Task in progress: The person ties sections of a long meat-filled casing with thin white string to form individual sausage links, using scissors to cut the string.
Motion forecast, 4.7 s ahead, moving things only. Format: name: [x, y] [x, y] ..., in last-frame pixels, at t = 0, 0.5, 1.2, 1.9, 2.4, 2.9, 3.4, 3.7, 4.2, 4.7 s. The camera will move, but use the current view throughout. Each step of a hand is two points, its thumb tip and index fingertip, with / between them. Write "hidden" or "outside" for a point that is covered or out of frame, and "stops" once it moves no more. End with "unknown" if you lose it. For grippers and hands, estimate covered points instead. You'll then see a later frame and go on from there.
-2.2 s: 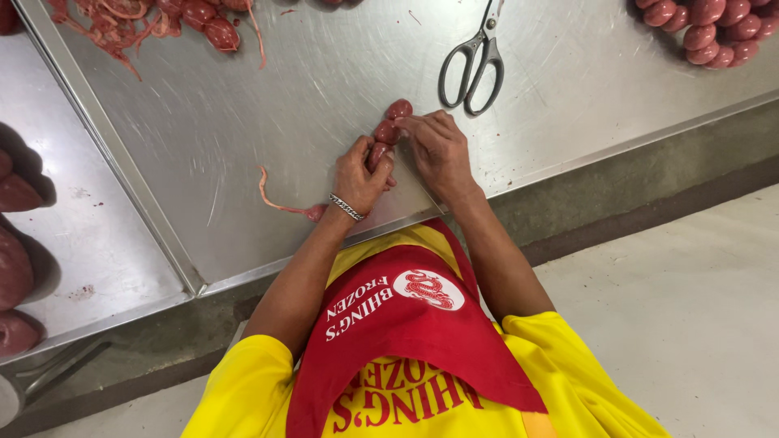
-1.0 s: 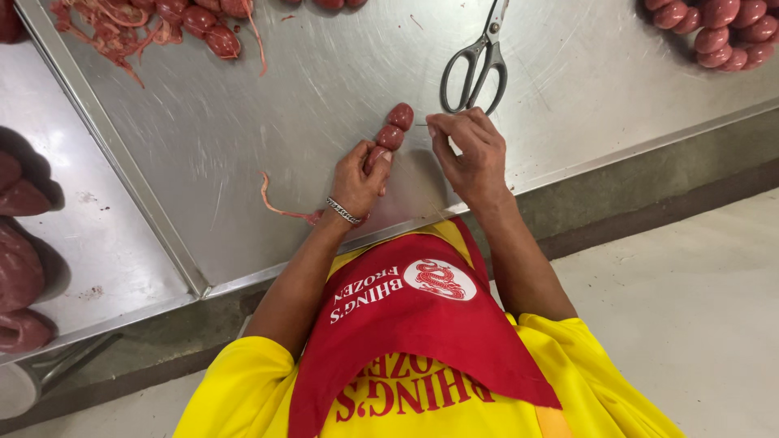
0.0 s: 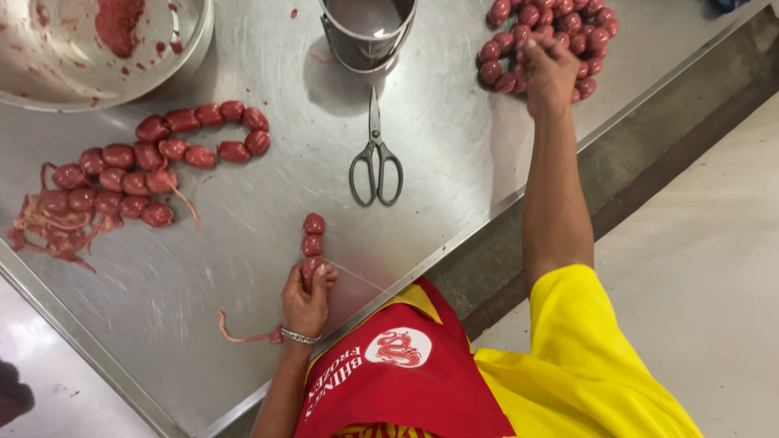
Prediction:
short red sausage strand: [312, 263] [305, 261] [295, 244] [277, 271] [274, 281] [249, 267] [268, 286] [260, 279] [249, 271] [251, 269]
thin white string: [359, 277] [365, 287] hidden hidden hidden [313, 233] [319, 257] [323, 273] [427, 290] [361, 249]
black-handled scissors: [375, 156] [375, 156] [363, 141] stops
left hand: [326, 268]/[322, 266] [326, 262]/[289, 249] [298, 247]/[307, 254] [254, 260]/[286, 262] [242, 264]/[273, 260] [237, 261]/[255, 257] [249, 267]/[266, 268] [251, 265]/[272, 276] [245, 273]/[257, 279] [254, 276]/[264, 256]
right hand: [530, 40]/[529, 37] outside [361, 198]/[352, 174] [310, 277]/[304, 249] [434, 218]/[431, 228] [371, 218]/[365, 195] [261, 253]/[226, 251] [358, 263]/[346, 259] [465, 302]/[470, 303] [418, 249]/[413, 241]

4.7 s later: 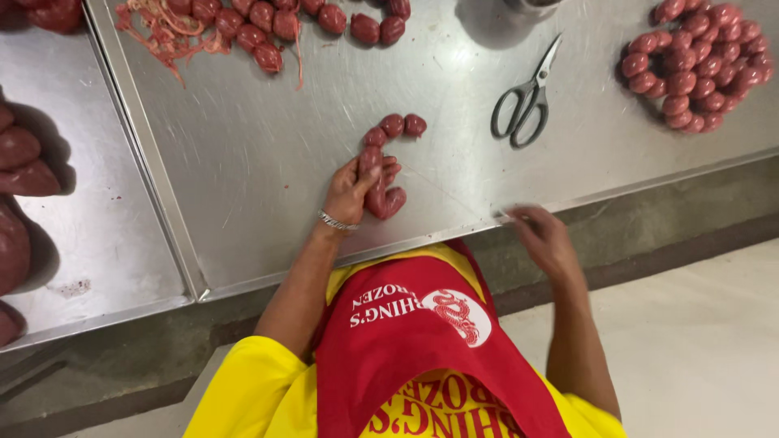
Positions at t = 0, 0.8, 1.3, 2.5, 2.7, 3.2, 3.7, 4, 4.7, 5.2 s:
short red sausage strand: [374, 159] [369, 167] [367, 159] [386, 158] [389, 160] [384, 161] [384, 164] [385, 166] [403, 155] [419, 151]
thin white string: [456, 198] [436, 196] [514, 260] [511, 209] [568, 224] [577, 227] [588, 230] [550, 249] [504, 253] [513, 247]
left hand: [378, 167]/[386, 155] [369, 159]/[379, 180] [359, 163]/[368, 172] [381, 172]/[391, 181] [383, 173]/[391, 185] [383, 174]/[390, 188] [384, 174]/[391, 191] [377, 184]/[386, 190] [390, 172]/[396, 178] [403, 177]/[426, 172]
right hand: [514, 222]/[509, 213] [516, 213]/[507, 210] [542, 290]/[541, 294] [517, 206]/[510, 205] [613, 223]/[609, 215] [423, 147]/[427, 111] [615, 245]/[614, 244] [497, 279]/[494, 277] [540, 271]/[549, 277] [536, 258]/[528, 256]

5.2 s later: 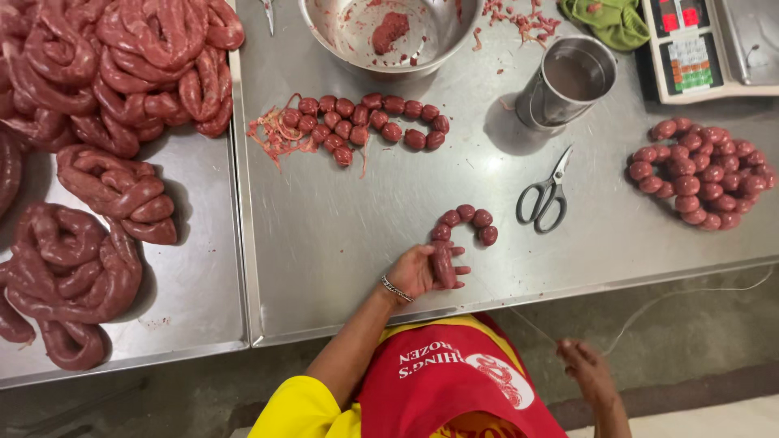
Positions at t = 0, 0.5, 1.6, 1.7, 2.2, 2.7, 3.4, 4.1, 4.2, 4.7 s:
short red sausage strand: [444, 229] [438, 235] [441, 235] [435, 228] [435, 224] [435, 225] [427, 227] [440, 232] [433, 220] [389, 226]
thin white string: [538, 330] [487, 278] [472, 280] [489, 283] [601, 301] [503, 303] [599, 311] [594, 282] [593, 278] [590, 258]
left hand: [430, 249]/[450, 247] [428, 251]/[440, 261] [430, 253]/[439, 267] [427, 249]/[436, 264] [424, 242]/[433, 256] [422, 249]/[429, 257] [417, 251]/[419, 260] [432, 260]/[436, 265] [432, 260]/[437, 265] [390, 264]/[402, 268]
right hand: [562, 342]/[555, 340] [516, 300]/[533, 264] [501, 303]/[489, 286] [502, 295]/[492, 280] [662, 315]/[663, 315] [530, 322]/[530, 318] [543, 343]/[542, 351] [495, 260]/[507, 229] [479, 229]/[482, 200] [470, 219]/[473, 180]

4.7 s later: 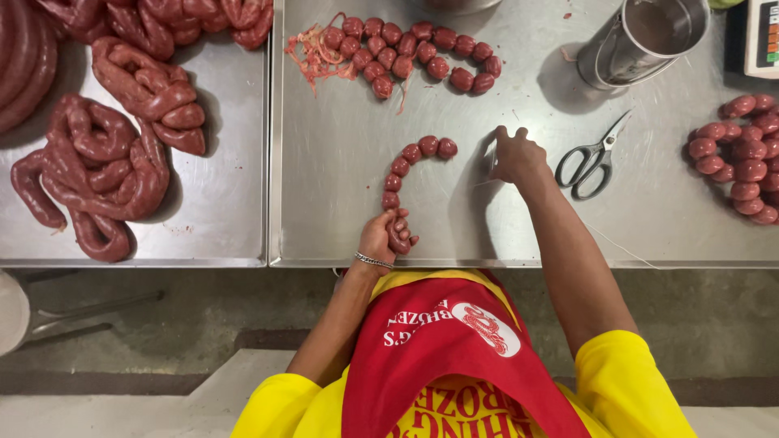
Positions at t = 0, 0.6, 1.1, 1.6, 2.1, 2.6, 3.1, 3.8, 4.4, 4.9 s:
short red sausage strand: [399, 168] [396, 193] [416, 185] [441, 180] [453, 190] [442, 174] [436, 172] [433, 190] [438, 166] [440, 176]
thin white string: [609, 241] [625, 239] [598, 264] [633, 314] [552, 281] [446, 237] [572, 276] hidden hidden [515, 286]
left hand: [393, 209]/[404, 215] [396, 209]/[403, 222] [406, 210]/[410, 222] [423, 212]/[425, 225] [433, 224]/[438, 240] [429, 196]/[439, 214] [421, 209]/[427, 213] [423, 228]/[431, 231] [415, 202]/[430, 215] [419, 207]/[421, 218]
right hand: [489, 177]/[501, 134] [415, 188]/[386, 171] [617, 272]/[607, 271] [544, 323]/[540, 334] [479, 208]/[483, 175] [465, 267]/[428, 247] [604, 287]/[595, 289] [561, 244]/[562, 220] [464, 245]/[424, 229] [549, 318]/[544, 315]

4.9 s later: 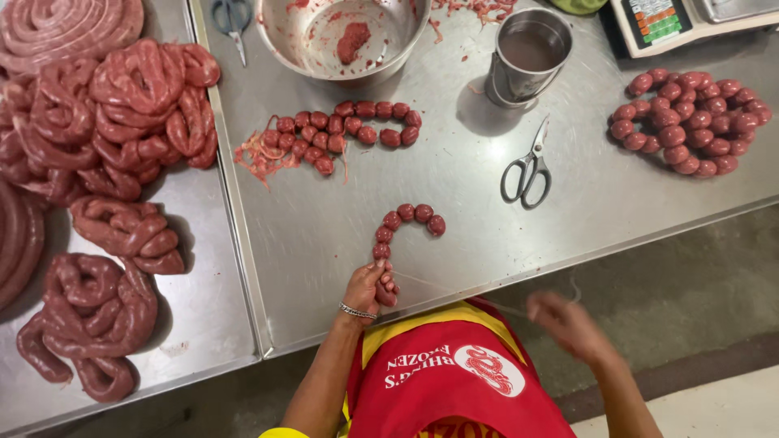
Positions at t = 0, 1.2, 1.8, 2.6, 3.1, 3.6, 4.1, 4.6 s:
short red sausage strand: [389, 225] [370, 228] [379, 219] [371, 206] [358, 214] [355, 218] [346, 221] [360, 220]
thin white string: [493, 303] hidden [420, 275] [613, 244] [435, 265] [444, 265] [435, 255] hidden
left hand: [380, 259]/[386, 268] [355, 257]/[376, 261] [383, 247]/[393, 249] [365, 240]/[376, 237] [339, 246]/[358, 236] [329, 250]/[355, 255] [329, 257]/[348, 257] [346, 260]/[358, 269]
right hand: [533, 323]/[529, 322] [418, 287]/[377, 279] [439, 299]/[432, 280] [549, 258]/[557, 255] [371, 283]/[373, 260] [379, 276]/[380, 263] [363, 274]/[349, 253] [370, 276]/[367, 264]

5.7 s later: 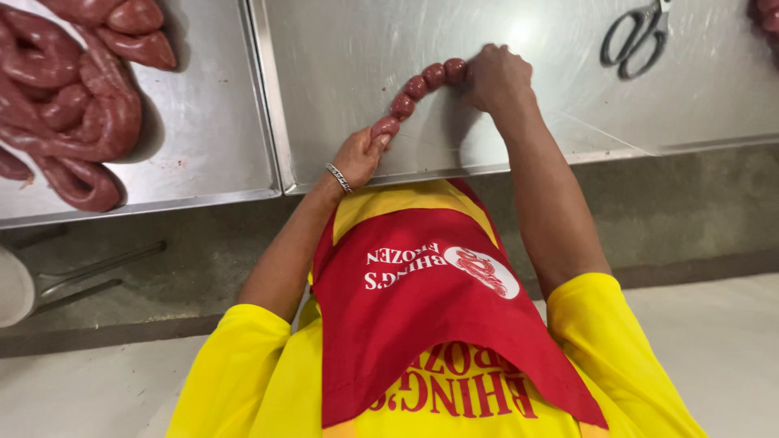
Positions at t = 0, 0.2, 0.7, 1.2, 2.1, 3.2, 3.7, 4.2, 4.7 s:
short red sausage strand: [417, 88] [403, 97] [432, 61] [418, 66] [418, 74] [406, 69] [400, 79] [401, 63] [397, 67]
thin white string: [596, 129] [571, 132] [502, 138] [424, 146] [638, 232] hidden [425, 163] [537, 216] hidden
left hand: [386, 137]/[386, 140] [386, 136]/[394, 130] [413, 115]/[417, 112] [376, 115]/[379, 142] [377, 118]/[383, 136] [371, 132]/[374, 142] [364, 132]/[367, 142] [363, 122]/[365, 131] [365, 128]/[375, 140]
right hand: [469, 100]/[480, 67] [461, 75]/[448, 29] [472, 37]/outside [442, 179]/[432, 157] [510, 208]/[515, 214] [503, 141]/[531, 86] [457, 185]/[449, 169] [547, 238]/[546, 248] [519, 108]/[535, 62]

